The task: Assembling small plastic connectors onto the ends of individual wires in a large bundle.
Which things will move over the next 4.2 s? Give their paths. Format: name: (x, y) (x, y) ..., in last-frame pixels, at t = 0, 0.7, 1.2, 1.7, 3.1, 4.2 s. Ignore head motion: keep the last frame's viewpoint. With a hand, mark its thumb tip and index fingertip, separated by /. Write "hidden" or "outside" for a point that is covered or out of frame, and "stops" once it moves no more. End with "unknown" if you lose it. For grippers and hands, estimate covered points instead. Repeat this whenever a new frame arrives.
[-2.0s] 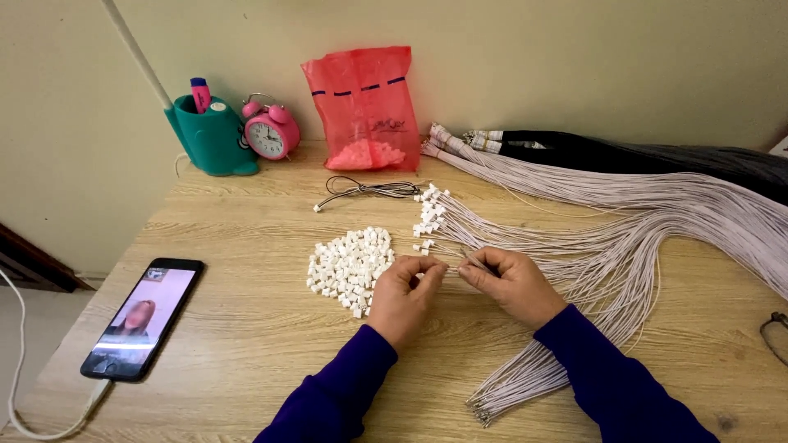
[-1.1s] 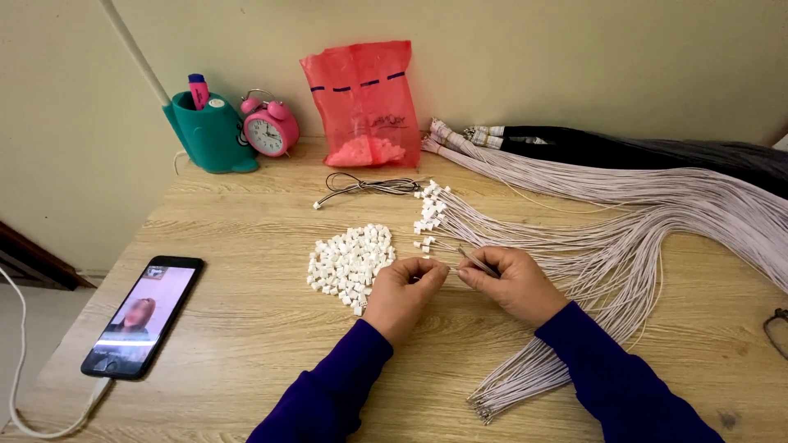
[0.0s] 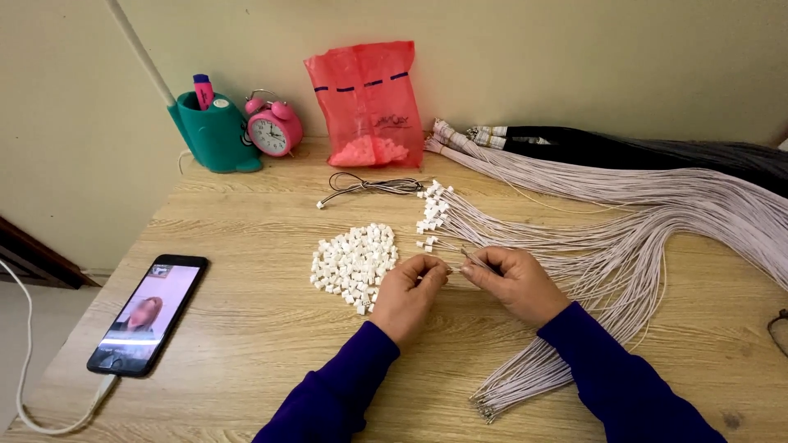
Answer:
left hand: (443, 268)/(448, 271) (412, 255)/(413, 250) (359, 319)/(350, 288) (394, 286)/(378, 275) (439, 264)/(445, 258) (443, 266)/(447, 260)

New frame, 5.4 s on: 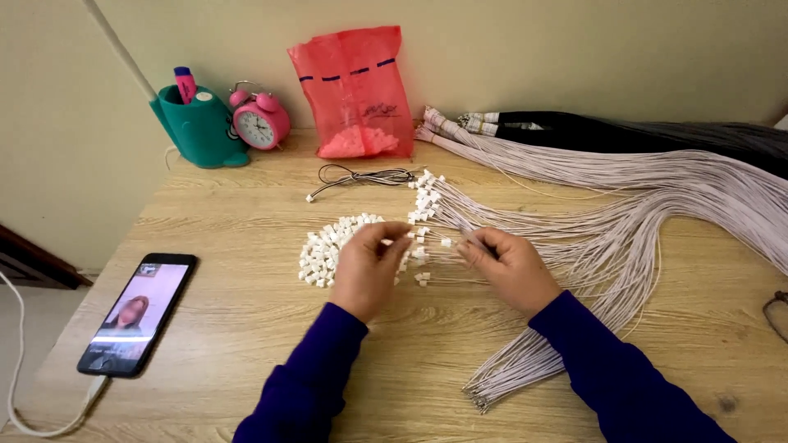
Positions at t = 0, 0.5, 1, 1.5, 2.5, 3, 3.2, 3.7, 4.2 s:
small bunch of white wires: (475, 240) (466, 247) (465, 251) (463, 254) (468, 253) (476, 246) (477, 247) (474, 252) (471, 254)
left hand: (408, 242)/(407, 229) (420, 284)/(425, 273) (418, 280)/(422, 274) (421, 265)/(422, 261) (443, 261)/(446, 257) (437, 255)/(443, 244) (436, 256)/(443, 248) stops
right hand: (465, 248)/(462, 254) (457, 254)/(454, 251) (457, 259)/(454, 262) (455, 263)/(454, 266) (453, 265)/(453, 262) (462, 252)/(458, 254) (464, 258)/(462, 260) (462, 263)/(461, 264) (460, 263)/(461, 268)

